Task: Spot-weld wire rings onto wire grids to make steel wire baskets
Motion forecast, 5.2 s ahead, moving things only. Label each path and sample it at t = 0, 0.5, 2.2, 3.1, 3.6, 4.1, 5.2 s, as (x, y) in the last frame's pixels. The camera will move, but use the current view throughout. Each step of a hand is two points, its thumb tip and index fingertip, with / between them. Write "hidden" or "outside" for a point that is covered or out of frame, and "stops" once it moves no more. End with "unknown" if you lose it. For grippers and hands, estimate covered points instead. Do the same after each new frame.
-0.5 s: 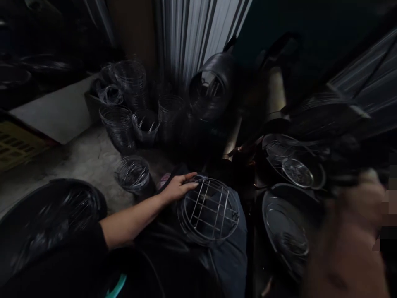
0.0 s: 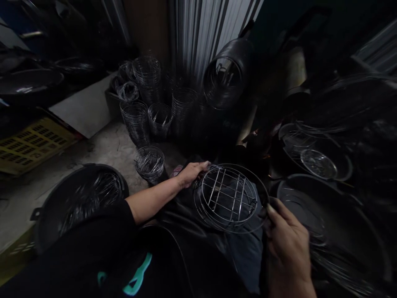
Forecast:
round wire grid basket: (226, 197) (226, 197) (242, 171) (235, 189) (232, 196) (226, 195) (220, 184)
bunch of short wire pieces: hidden hidden hidden (298, 294) outside outside (282, 208)
left hand: (209, 162)/(212, 165) (213, 174)/(216, 159) (240, 162)/(226, 139) unknown

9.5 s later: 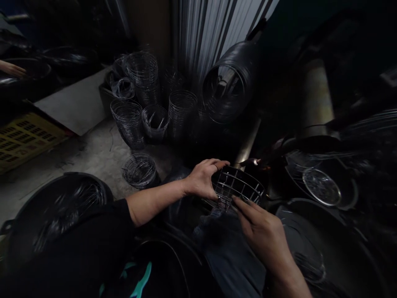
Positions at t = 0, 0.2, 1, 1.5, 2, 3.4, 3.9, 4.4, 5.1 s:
round wire grid basket: (238, 190) (243, 184) (248, 169) (247, 162) (233, 185) (247, 176) (248, 172) (249, 169) (247, 163)
left hand: (228, 200)/(232, 165) (231, 194)/(235, 159) (238, 174)/(238, 143) (231, 172)/(227, 133) (217, 187)/(217, 155) (235, 186)/(235, 150) (237, 182)/(237, 149) (239, 176)/(238, 145) (235, 174)/(225, 137)
right hand: (240, 207)/(232, 198) (247, 199)/(237, 193) (253, 174)/(249, 169) (247, 203)/(251, 186) (230, 227)/(224, 216) (249, 189)/(241, 184) (251, 183)/(246, 178) (252, 177)/(247, 171) (246, 198)/(252, 181)

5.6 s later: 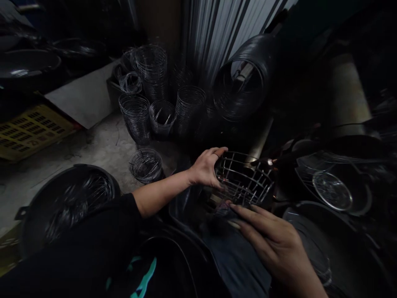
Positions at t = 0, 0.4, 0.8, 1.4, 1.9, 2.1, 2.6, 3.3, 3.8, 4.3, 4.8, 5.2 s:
round wire grid basket: (243, 180) (239, 192) (252, 186) (261, 173) (261, 168) (260, 162) (250, 167) (246, 192) (258, 180) (262, 174) (260, 166) (256, 162)
left hand: (227, 192)/(229, 150) (231, 208)/(233, 163) (240, 203)/(243, 158) (251, 188)/(251, 147) (255, 177)/(252, 139) (257, 171)/(250, 133) (233, 176)/(228, 145) (233, 207)/(240, 163) (243, 190)/(250, 153) (247, 181)/(253, 147) (249, 171)/(254, 138) (240, 171)/(234, 140)
right hand: (240, 219)/(230, 208) (241, 208)/(237, 194) (254, 202)/(245, 194) (264, 185)/(257, 181) (274, 176)/(274, 167) (287, 184)/(293, 174) (247, 217)/(241, 200) (247, 208)/(241, 199) (258, 193)/(252, 187) (262, 183)/(257, 178) unknown

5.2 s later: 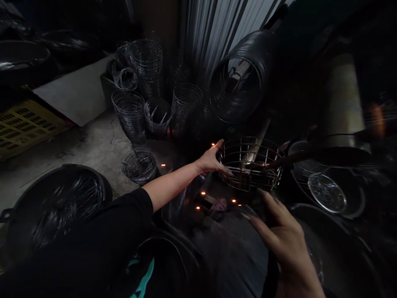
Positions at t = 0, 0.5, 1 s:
round wire grid basket: (251, 165) (235, 195) (251, 188)
left hand: (234, 175)/(229, 142) (223, 207)/(233, 165) (238, 199)/(245, 158)
right hand: (249, 209)/(255, 191) (231, 207)/(225, 199) (250, 201)/(243, 193)

